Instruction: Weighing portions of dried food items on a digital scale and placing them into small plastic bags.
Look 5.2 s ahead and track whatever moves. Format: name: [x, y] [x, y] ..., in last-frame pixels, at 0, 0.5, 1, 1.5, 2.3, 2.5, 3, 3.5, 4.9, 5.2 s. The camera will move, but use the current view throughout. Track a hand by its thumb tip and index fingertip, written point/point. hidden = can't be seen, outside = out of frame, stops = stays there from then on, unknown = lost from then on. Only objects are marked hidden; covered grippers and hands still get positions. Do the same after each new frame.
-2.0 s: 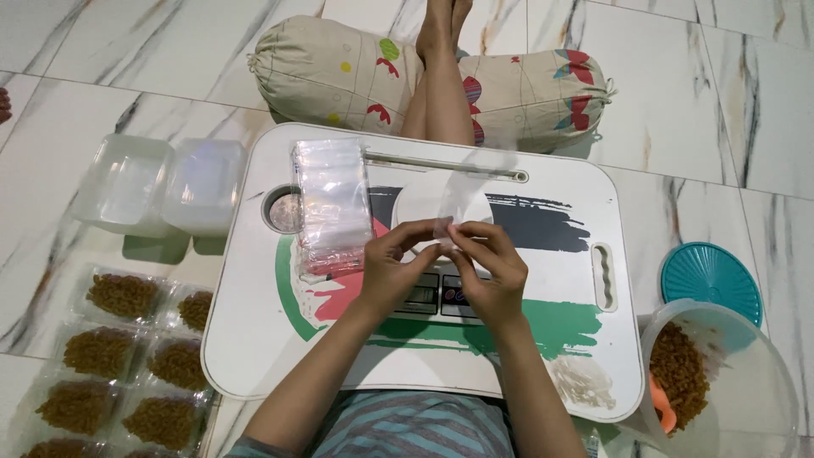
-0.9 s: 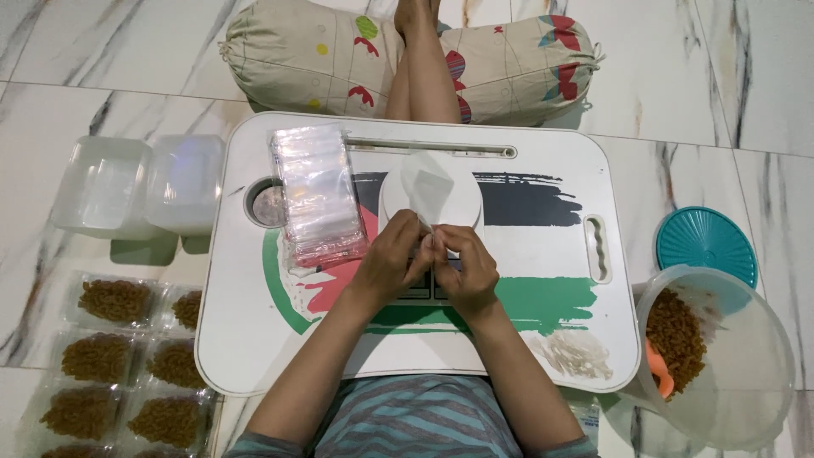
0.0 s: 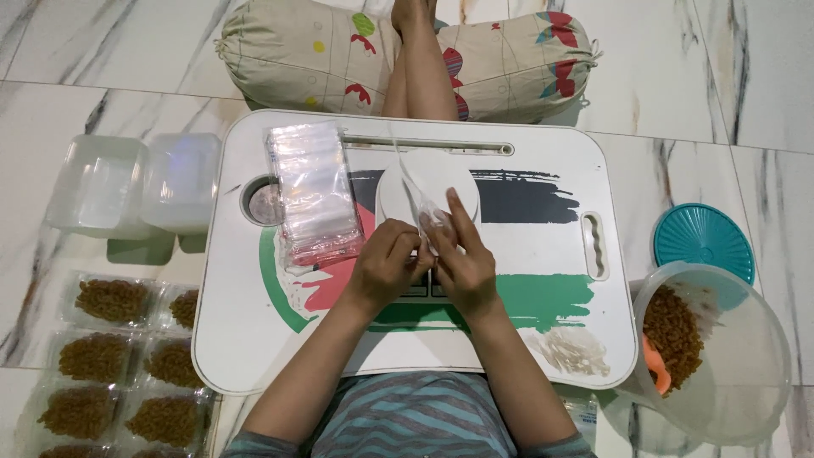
small clear plastic bag: [420, 197] [420, 200] [431, 211] [429, 212] [431, 223] [431, 226] [432, 224] [432, 216] [410, 231] [408, 229]
left hand: [422, 235]/[418, 249] [416, 235]/[414, 231] [395, 207]/[386, 199] [392, 203]/[398, 199] [385, 215]/[394, 209] [387, 226]/[391, 214] [385, 218]/[392, 211] [385, 222]/[394, 216] [439, 246]/[450, 216] [437, 257]/[450, 216]
right hand: [434, 231]/[422, 217] [437, 241]/[450, 205] [458, 258]/[457, 213] [452, 256]/[454, 214] [466, 259]/[459, 222] [468, 262]/[460, 227] [469, 263]/[460, 224] [473, 256]/[464, 216] [441, 247]/[435, 244] [524, 245]/[509, 235]

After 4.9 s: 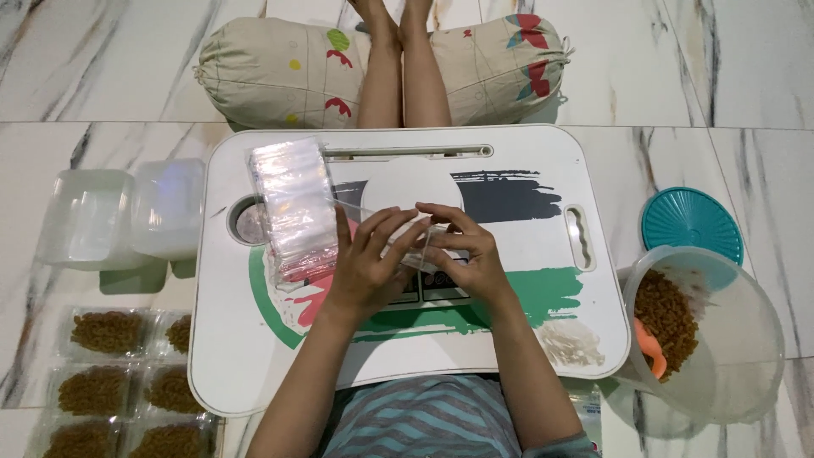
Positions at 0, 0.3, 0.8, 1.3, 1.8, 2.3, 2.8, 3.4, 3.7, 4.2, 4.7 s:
small clear plastic bag: [388, 235] [387, 233] [394, 233] [400, 230] [390, 230] [396, 233] [387, 235] [386, 234] [385, 233] [388, 236] [412, 198]
orange plastic scoop: [650, 346] [650, 346] [650, 346] [651, 331] [650, 299] [681, 310] [585, 261] [446, 227] [445, 218] [583, 235] [682, 337]
left hand: [420, 248]/[426, 218] [419, 259]/[426, 218] [413, 256]/[427, 220] [410, 270]/[407, 226] [375, 312]/[360, 276] [422, 265]/[406, 215] [430, 262]/[401, 204] [425, 260]/[397, 205] [426, 259]/[397, 204] [432, 263]/[390, 195] [462, 232]/[467, 159]
right hand: [419, 250]/[414, 247] [499, 241]/[485, 232] [687, 314]/[699, 342] [660, 349]/[665, 356] [667, 337]/[663, 337] [696, 336]/[684, 332] [618, 286]/[608, 269] [494, 250]/[482, 232] [493, 237]/[484, 228] [624, 265]/[627, 244] [704, 365]/[708, 366]

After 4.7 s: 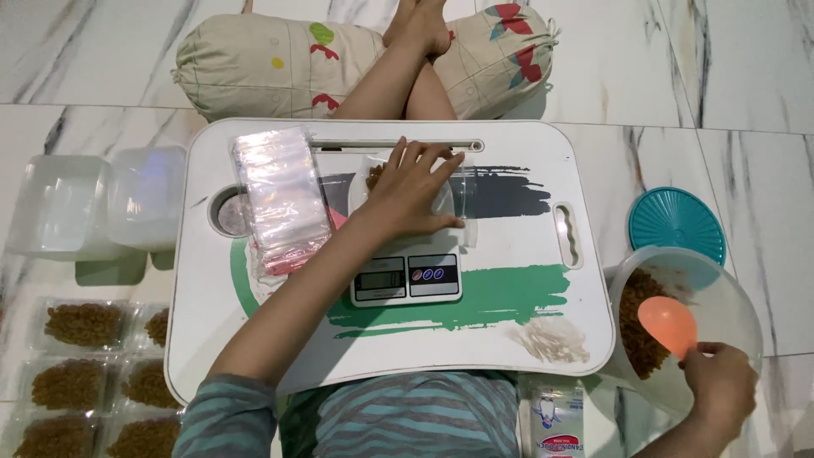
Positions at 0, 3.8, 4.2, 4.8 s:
small clear plastic bag: [407, 191] [426, 183] [411, 185] [411, 191]
orange plastic scoop: [672, 328] [688, 304] [666, 258] [514, 166]
left hand: [457, 225]/[462, 151] [383, 326]/[377, 309] [446, 236]/[449, 138] [466, 214]/[449, 142]
right hand: [692, 356]/[697, 356] [698, 334]/[686, 349] [693, 291]/[689, 310] [552, 183]/[566, 219]

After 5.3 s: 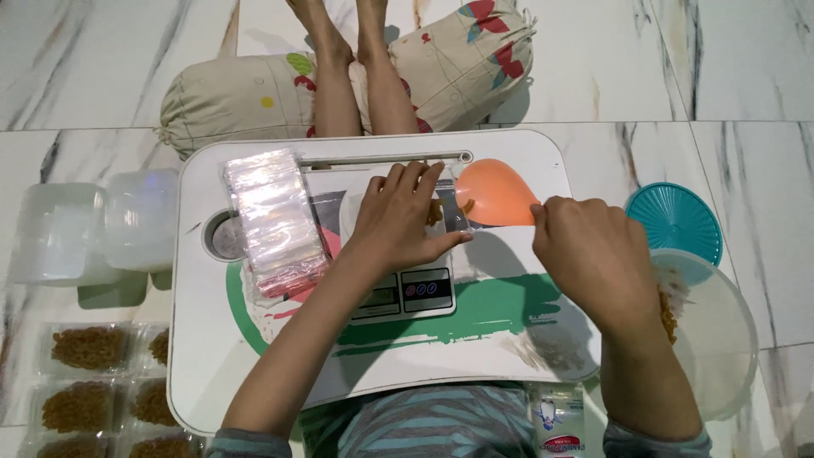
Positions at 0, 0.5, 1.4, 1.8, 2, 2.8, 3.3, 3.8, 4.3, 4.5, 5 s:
small clear plastic bag: [413, 214] [396, 210] [393, 206] [393, 206] [393, 206] [393, 206] [405, 210] [414, 256] [396, 225] [397, 226] [404, 226]
orange plastic scoop: [502, 196] [541, 233] [531, 269] [593, 269] [661, 279] [623, 353] stops
left hand: [463, 236]/[439, 165] [446, 250]/[434, 164] [303, 174]/[256, 149] [310, 176]/[263, 149] [316, 174]/[271, 145] [301, 174]/[289, 145] [375, 222]/[356, 184] [404, 304]/[406, 259] [408, 264]/[397, 241] [402, 253]/[392, 238] [406, 253]/[396, 248]
right hand: [544, 211]/[561, 249] [581, 257]/[587, 275] [570, 292]/[574, 316] [629, 298]/[633, 336] [686, 311]/[679, 340] [585, 244]/[571, 242] [441, 207]/[450, 198] [446, 207]/[452, 167] [399, 257]/[407, 264] [407, 257]/[413, 263] [407, 253]/[414, 258]

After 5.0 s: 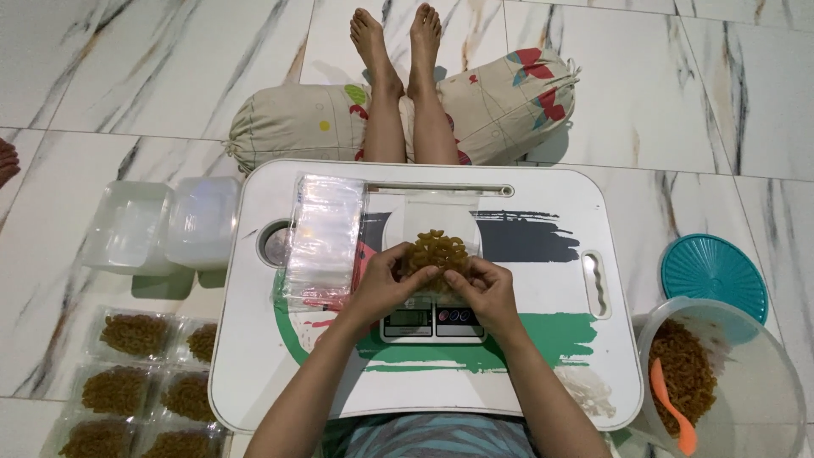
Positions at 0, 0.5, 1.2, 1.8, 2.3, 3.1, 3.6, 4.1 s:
small clear plastic bag: [438, 249] [441, 261] [440, 271] [435, 285] [436, 285] [439, 285] [445, 283] [452, 285]
left hand: [438, 274]/[428, 269] [443, 286]/[436, 273] [437, 270]/[433, 267] [436, 270]/[429, 268] [435, 269]/[437, 260] [435, 269]/[436, 258] [441, 277]/[440, 253] [449, 297]/[449, 269]
right hand: [440, 274]/[445, 281] [444, 269]/[446, 267] [440, 273]/[441, 268] [440, 267]/[440, 287] [442, 268]/[440, 286] [445, 273]/[452, 275] [449, 268]/[456, 272] [471, 247]/[465, 250]

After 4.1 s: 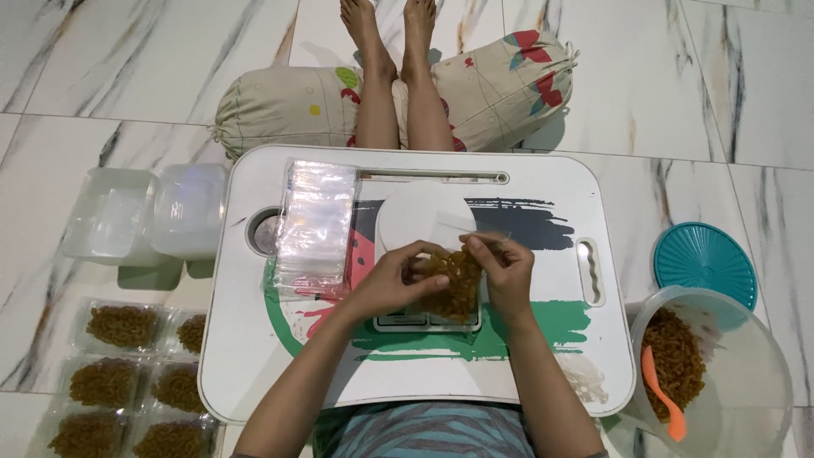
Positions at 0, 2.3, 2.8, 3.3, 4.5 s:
small clear plastic bag: [450, 276] [198, 356] [225, 347] [173, 363] [173, 363]
left hand: [448, 288]/[447, 260] [194, 366]/[176, 379] [226, 355]/[211, 370] [149, 367]/[133, 362] [295, 329]/[286, 288]

